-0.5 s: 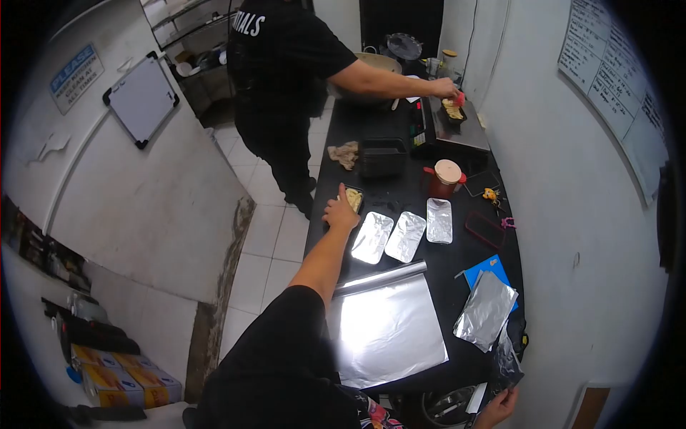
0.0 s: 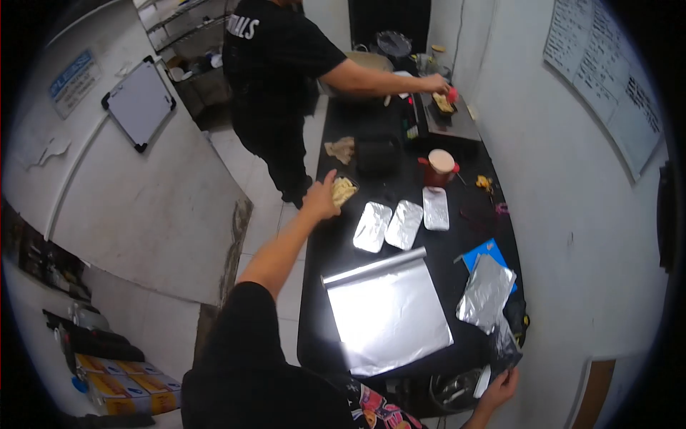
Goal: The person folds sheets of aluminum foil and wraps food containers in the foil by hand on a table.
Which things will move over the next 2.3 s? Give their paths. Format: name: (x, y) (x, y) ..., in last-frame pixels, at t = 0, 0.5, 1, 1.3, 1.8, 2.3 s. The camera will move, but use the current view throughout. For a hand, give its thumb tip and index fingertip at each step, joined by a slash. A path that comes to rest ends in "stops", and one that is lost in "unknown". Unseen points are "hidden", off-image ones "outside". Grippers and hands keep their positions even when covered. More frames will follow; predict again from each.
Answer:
black container of yellow food: (342, 192) (416, 292) (424, 352) (420, 351) (413, 358) hidden
crinkled aluminum foil sheet: (504, 349) (524, 357) (505, 353) (477, 342) (427, 332) (415, 342)
left hand: (337, 213)/(333, 170) (394, 306)/(421, 274) (401, 364)/(437, 340) (405, 369)/(428, 323) (401, 333)/(390, 303) (389, 338)/(382, 316)
right hand: (506, 372)/(513, 366) (526, 379)/(530, 373) (516, 370)/(519, 360) (500, 354)/(498, 357) (452, 341)/(465, 320) (439, 352)/(453, 335)

